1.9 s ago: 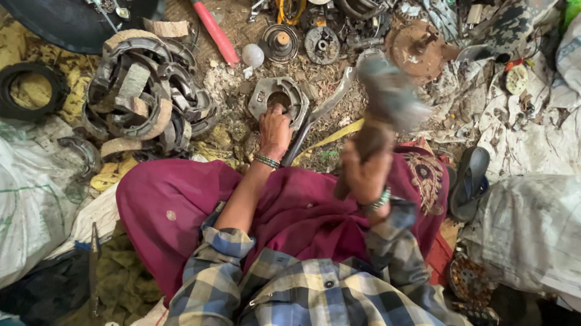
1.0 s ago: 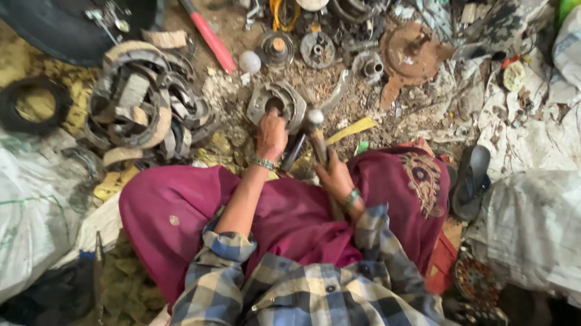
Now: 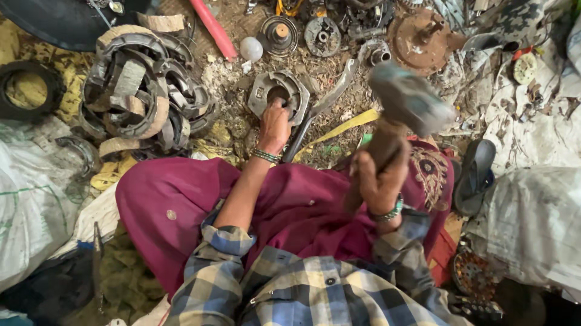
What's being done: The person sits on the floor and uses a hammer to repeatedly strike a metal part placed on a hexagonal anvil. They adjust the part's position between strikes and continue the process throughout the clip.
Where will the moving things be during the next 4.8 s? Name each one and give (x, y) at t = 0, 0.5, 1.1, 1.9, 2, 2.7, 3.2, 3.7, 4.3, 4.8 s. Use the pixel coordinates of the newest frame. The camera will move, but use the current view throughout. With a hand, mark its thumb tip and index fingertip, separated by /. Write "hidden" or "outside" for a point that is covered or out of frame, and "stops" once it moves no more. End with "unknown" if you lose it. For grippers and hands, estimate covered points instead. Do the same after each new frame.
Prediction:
hammer with wooden handle: (390, 132) (344, 135) (357, 151) (358, 150) (359, 149) (359, 136) (329, 135) (325, 129) (331, 124) (391, 116)
curved metal brake shoe: (290, 87) (284, 90) (287, 121) (284, 97) (284, 97) (296, 100) (289, 98) (298, 101) (300, 98) (296, 96)
left hand: (288, 121)/(286, 117) (286, 121)/(282, 110) (275, 104)/(267, 102) (293, 127)/(278, 103) (291, 126)/(282, 108) (286, 126)/(282, 124) (282, 120)/(283, 121) (286, 120)/(286, 122) (287, 120)/(286, 122) (291, 125)/(287, 124)
right hand: (364, 152)/(387, 133) (337, 148)/(346, 139) (358, 140)/(354, 143) (357, 139)/(355, 141) (358, 140)/(354, 141) (347, 155)/(358, 138) (319, 145)/(336, 117) (323, 142)/(343, 116) (326, 137)/(337, 118) (366, 140)/(391, 121)

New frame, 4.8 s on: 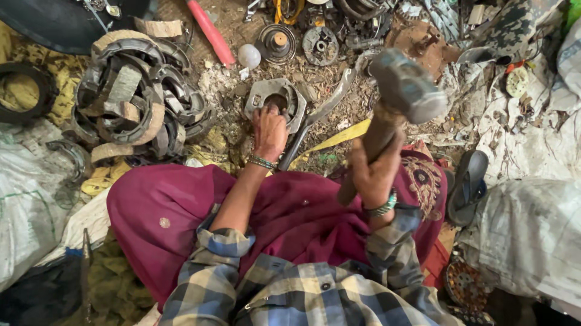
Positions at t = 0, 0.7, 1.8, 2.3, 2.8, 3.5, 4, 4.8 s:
hammer with wooden handle: (385, 122) (366, 126) (346, 134) (327, 146) (380, 135) (368, 137) (372, 136) (348, 142)
right hand: (360, 145)/(385, 127) (341, 148)/(364, 127) (336, 156)/(352, 133) (318, 155)/(333, 134) (351, 155)/(379, 136) (340, 152)/(364, 135) (351, 158)/(375, 137) (330, 157)/(349, 137)

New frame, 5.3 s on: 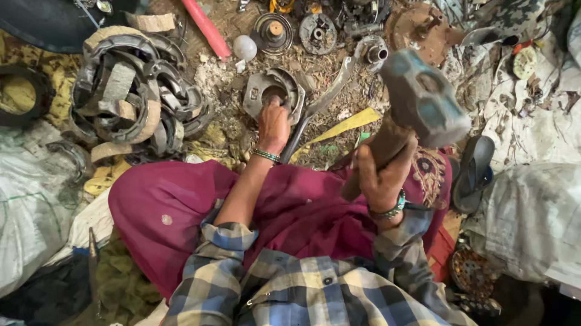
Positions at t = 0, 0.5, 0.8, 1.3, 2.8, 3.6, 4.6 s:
hammer with wooden handle: (396, 129) (362, 122) (362, 123) (394, 121) (380, 162) (391, 209) (391, 209)
left hand: (290, 118)/(285, 116) (290, 118)/(282, 117) (280, 116)/(282, 113) (291, 118)/(285, 114) (285, 139)/(282, 121) (339, 203)/(338, 186) (418, 234)/(406, 220)
right hand: (366, 150)/(392, 133) (345, 146)/(360, 125) (336, 144)/(356, 125) (356, 144)/(379, 127) (358, 136)/(372, 128) (326, 182)/(321, 169) (330, 160)/(316, 143)

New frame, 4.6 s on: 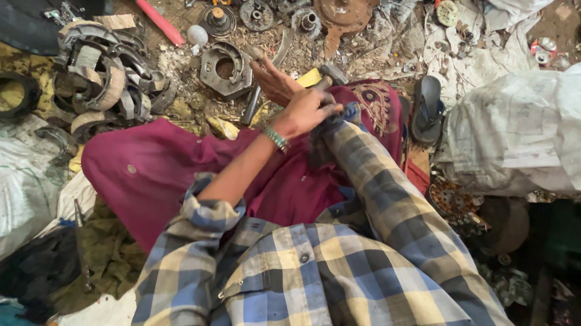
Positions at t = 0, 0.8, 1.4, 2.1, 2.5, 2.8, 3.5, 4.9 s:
curved machete with dark handle: (277, 60) (277, 60) (277, 60) (277, 60) (277, 60) (277, 60) (277, 60) (269, 71)
left hand: (341, 110)/(333, 107) (361, 139)/(375, 128) (348, 127)/(366, 105) (335, 132)/(351, 120) (339, 145)/(337, 123) (336, 140)/(336, 128) (340, 146)/(335, 127) (247, 62)/(230, 51)
right hand: (272, 91)/(255, 75) (291, 65)/(287, 63) (290, 33)/(288, 26) outside outside outside outside (251, 88)/(270, 95)

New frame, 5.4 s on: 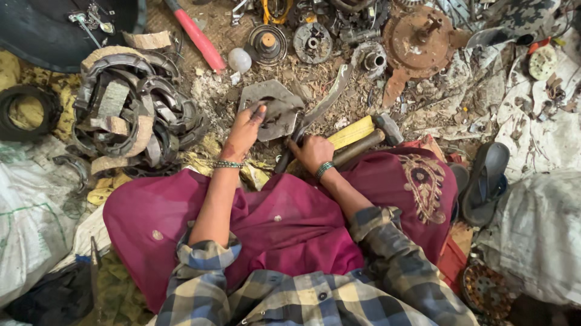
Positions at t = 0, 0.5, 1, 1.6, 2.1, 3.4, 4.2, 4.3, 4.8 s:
curved machete with dark handle: (311, 115) (313, 121) (338, 128) (323, 97) (289, 104) (310, 127) (325, 91) (417, 119) (402, 105)
curved metal brake shoe: (275, 112) (266, 109) (272, 102) (263, 107) (261, 107) (267, 113) (268, 113) (269, 116) (272, 112)
left hand: (265, 108)/(269, 104) (264, 120)/(250, 105) (260, 110)/(247, 104) (259, 121)/(246, 100) (251, 121)/(250, 104) (259, 121)/(258, 109) (255, 110)/(260, 117) stops
right hand: (287, 143)/(310, 149) (299, 139)/(303, 141) (335, 137)/(325, 143) (318, 155)/(332, 135) (309, 160)/(322, 138) (319, 151)/(327, 139) (328, 150)/(339, 139) (339, 152)/(351, 144) (340, 148)/(359, 138)

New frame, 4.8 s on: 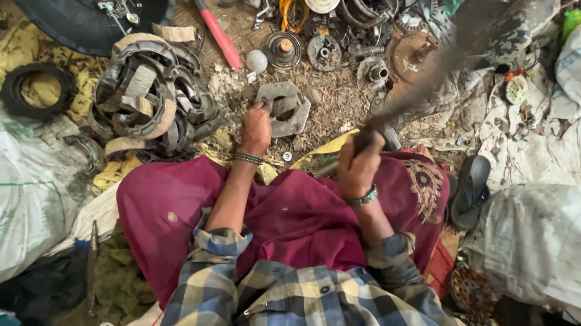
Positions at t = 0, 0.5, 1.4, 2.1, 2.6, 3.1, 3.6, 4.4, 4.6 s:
curved machete with dark handle: (427, 86) (383, 82) (317, 107) (379, 78) (354, 85) (318, 100) (332, 119) (419, 81) (312, 127)
left hand: (269, 105)/(272, 111) (271, 104)/(273, 110) (278, 105)/(277, 99) (278, 106)/(279, 114) (275, 111)/(274, 117) (276, 113)/(273, 118) (270, 105)/(272, 108) (275, 109)/(276, 114) (272, 114)/(274, 107)
right hand: (349, 140)/(366, 132) (342, 146)/(353, 136) (320, 152)/(329, 147) (346, 146)/(354, 138) (339, 149)/(349, 144) (319, 159)/(330, 151) (326, 156)/(335, 153) (350, 151)/(359, 142) (322, 158)/(330, 153)

